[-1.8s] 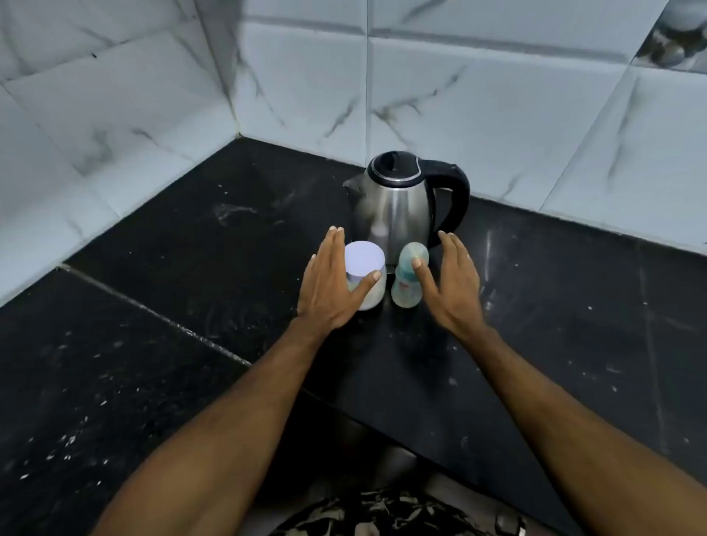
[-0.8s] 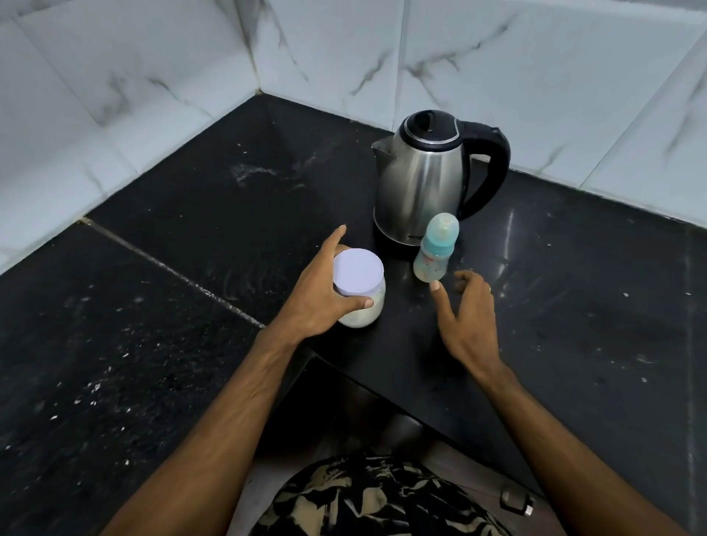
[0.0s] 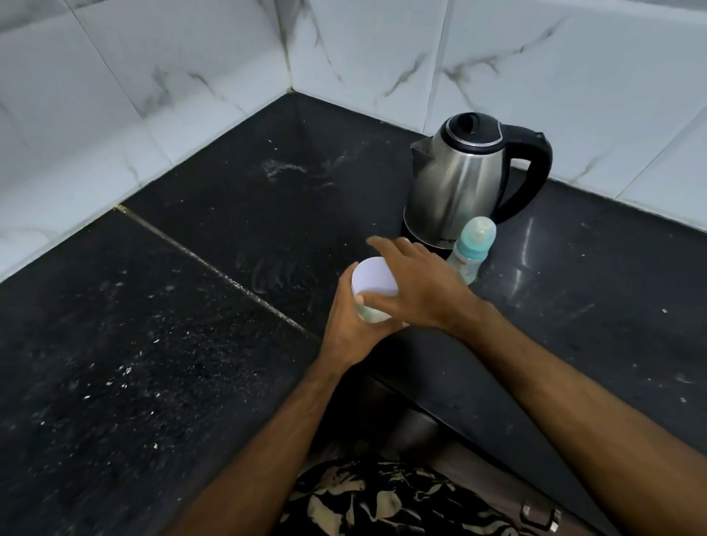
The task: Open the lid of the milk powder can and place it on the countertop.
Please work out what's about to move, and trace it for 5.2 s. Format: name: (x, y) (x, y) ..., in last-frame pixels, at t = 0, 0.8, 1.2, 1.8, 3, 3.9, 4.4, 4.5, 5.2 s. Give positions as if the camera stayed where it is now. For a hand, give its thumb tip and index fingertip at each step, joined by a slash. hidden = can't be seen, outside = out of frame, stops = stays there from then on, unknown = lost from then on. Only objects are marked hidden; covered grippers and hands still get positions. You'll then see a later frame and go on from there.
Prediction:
left hand: (410, 323)/(363, 265) (393, 324)/(371, 267) (392, 326)/(373, 273) (391, 326)/(372, 269) (390, 328)/(370, 269) (392, 327)/(372, 269) stops
right hand: (358, 295)/(369, 234) (356, 304)/(360, 258) (375, 312)/(342, 262) (364, 306)/(354, 247) (360, 307)/(359, 247) (356, 298)/(361, 247) (362, 305)/(352, 255) (357, 305)/(350, 249) (370, 310)/(354, 253)

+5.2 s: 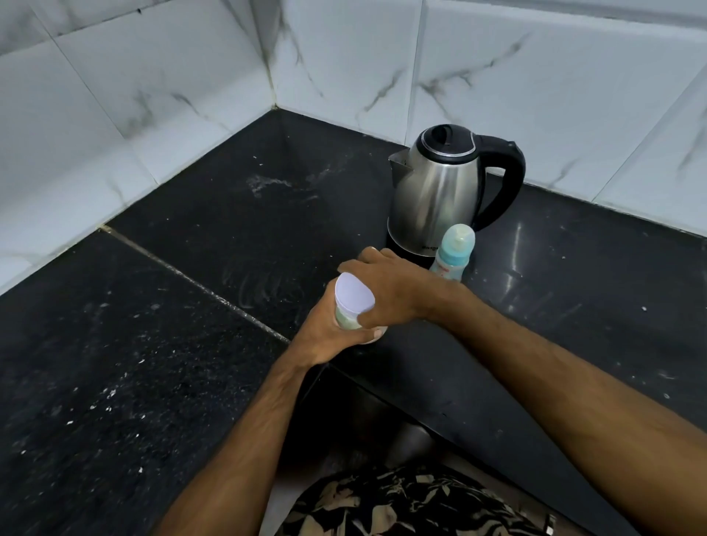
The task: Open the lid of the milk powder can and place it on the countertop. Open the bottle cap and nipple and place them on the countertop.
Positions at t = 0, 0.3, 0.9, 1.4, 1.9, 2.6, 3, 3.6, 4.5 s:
clear jar of milk powder: (356, 319) (355, 320) (366, 309) stops
lavender jar lid: (356, 294) (355, 294) (413, 292) (425, 361) (426, 374) stops
baby bottle body: (446, 271) (446, 271) (446, 271) (446, 271) (446, 271) (446, 271) (461, 284) (472, 310) (467, 309)
clear bottle cap: (458, 239) (458, 239) (458, 239) (458, 239) (458, 239) (458, 239) (474, 247) (489, 277) (580, 258)
teal ring with nipple: (454, 253) (454, 253) (454, 253) (454, 253) (454, 253) hidden hidden hidden (475, 288)
left hand: (382, 337)/(354, 279) (379, 337)/(351, 278) (383, 340)/(365, 282) (381, 336)/(358, 280) (381, 339)/(358, 282) (416, 273)/(379, 212) (457, 285)/(440, 235) (488, 311)/(480, 279) (496, 314)/(480, 277)
right hand: (354, 321)/(337, 264) (349, 324)/(335, 266) (395, 322)/(412, 266) (411, 390)/(437, 335) (412, 407)/(432, 330) (441, 251)/(462, 211) (456, 261)/(465, 223) (471, 291)/(483, 251) (553, 261)/(580, 238)

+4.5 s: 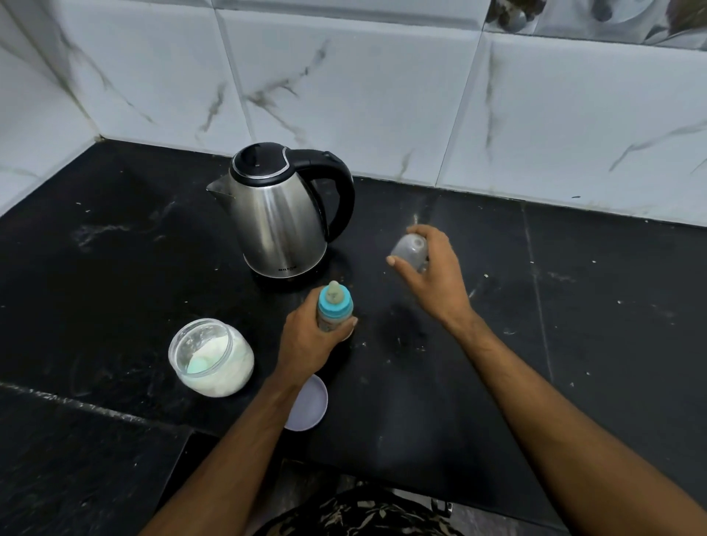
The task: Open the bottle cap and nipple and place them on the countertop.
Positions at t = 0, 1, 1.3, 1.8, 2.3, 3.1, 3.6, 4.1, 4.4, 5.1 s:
clear bottle cap: (410, 252) (438, 295) stops
right hand: (389, 260)/(409, 232) (316, 308)/(333, 269) (314, 309)/(331, 284) (320, 317)/(323, 283) (311, 317)/(330, 283) (316, 316)/(334, 276) (328, 315)/(323, 284) (323, 322)/(327, 269) (320, 319)/(323, 274) (320, 315)/(332, 268)

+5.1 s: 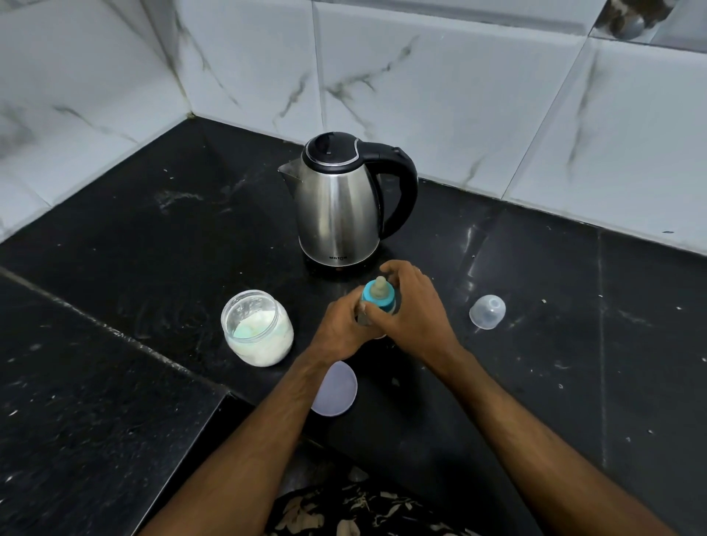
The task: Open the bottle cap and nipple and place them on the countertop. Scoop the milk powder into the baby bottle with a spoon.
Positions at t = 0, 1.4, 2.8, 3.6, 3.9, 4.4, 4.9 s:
teal ring with nipple: (379, 293) (379, 293) (472, 331) (476, 348) stops
left hand: (388, 326)/(379, 289) (390, 323)/(382, 291) (391, 328)/(383, 292) (394, 329)/(386, 295) (394, 329)/(382, 295) (370, 334)/(344, 289) (267, 381)/(258, 370)
right hand: (364, 307)/(383, 264) (356, 310)/(385, 261) (462, 340)/(463, 313) (462, 368)/(474, 320) (460, 371)/(474, 322) (450, 352)/(473, 313) (307, 349)/(305, 329)

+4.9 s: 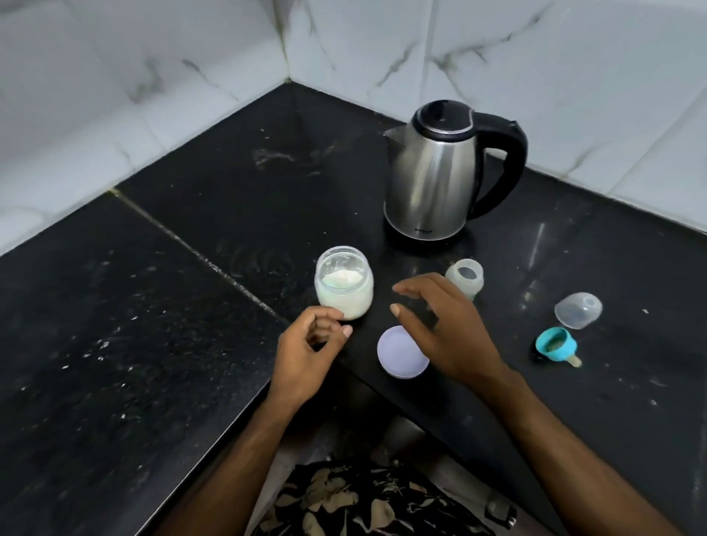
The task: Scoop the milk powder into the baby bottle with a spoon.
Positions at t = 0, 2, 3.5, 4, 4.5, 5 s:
clear jar of milk powder: (344, 284) (329, 291) (329, 294) (332, 293) (340, 290) (343, 285)
mint green measuring spoon: hidden hidden (333, 301) (331, 302) (338, 277) (347, 271)
left hand: (348, 333)/(342, 320) (359, 314)/(326, 264) (359, 319)/(325, 267) (364, 318)/(328, 264) (363, 320)/(326, 265) (365, 311)/(331, 259)

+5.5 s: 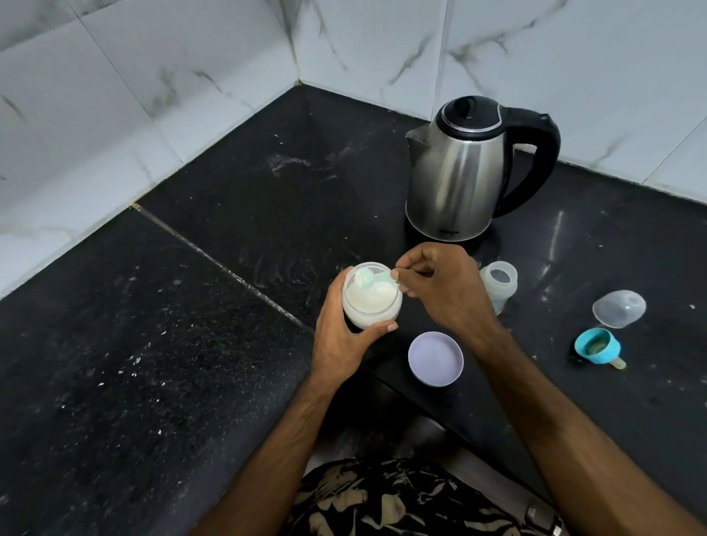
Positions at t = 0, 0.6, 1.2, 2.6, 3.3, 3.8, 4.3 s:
mint green measuring spoon: (372, 279) (372, 284) (362, 307) (387, 265) (480, 236) (526, 251) (522, 266)
left hand: (397, 325)/(356, 271) (397, 325)/(355, 270) (391, 326)/(353, 274) (402, 319)/(358, 265) (459, 286)/(420, 222) (513, 305)/(478, 254) (514, 304)/(491, 266)
right hand: (395, 270)/(397, 271) (392, 272)/(395, 267) (371, 288)/(368, 281) (415, 249)/(421, 250) (523, 229)/(527, 229) (574, 243)/(581, 245) (559, 251)/(571, 251)

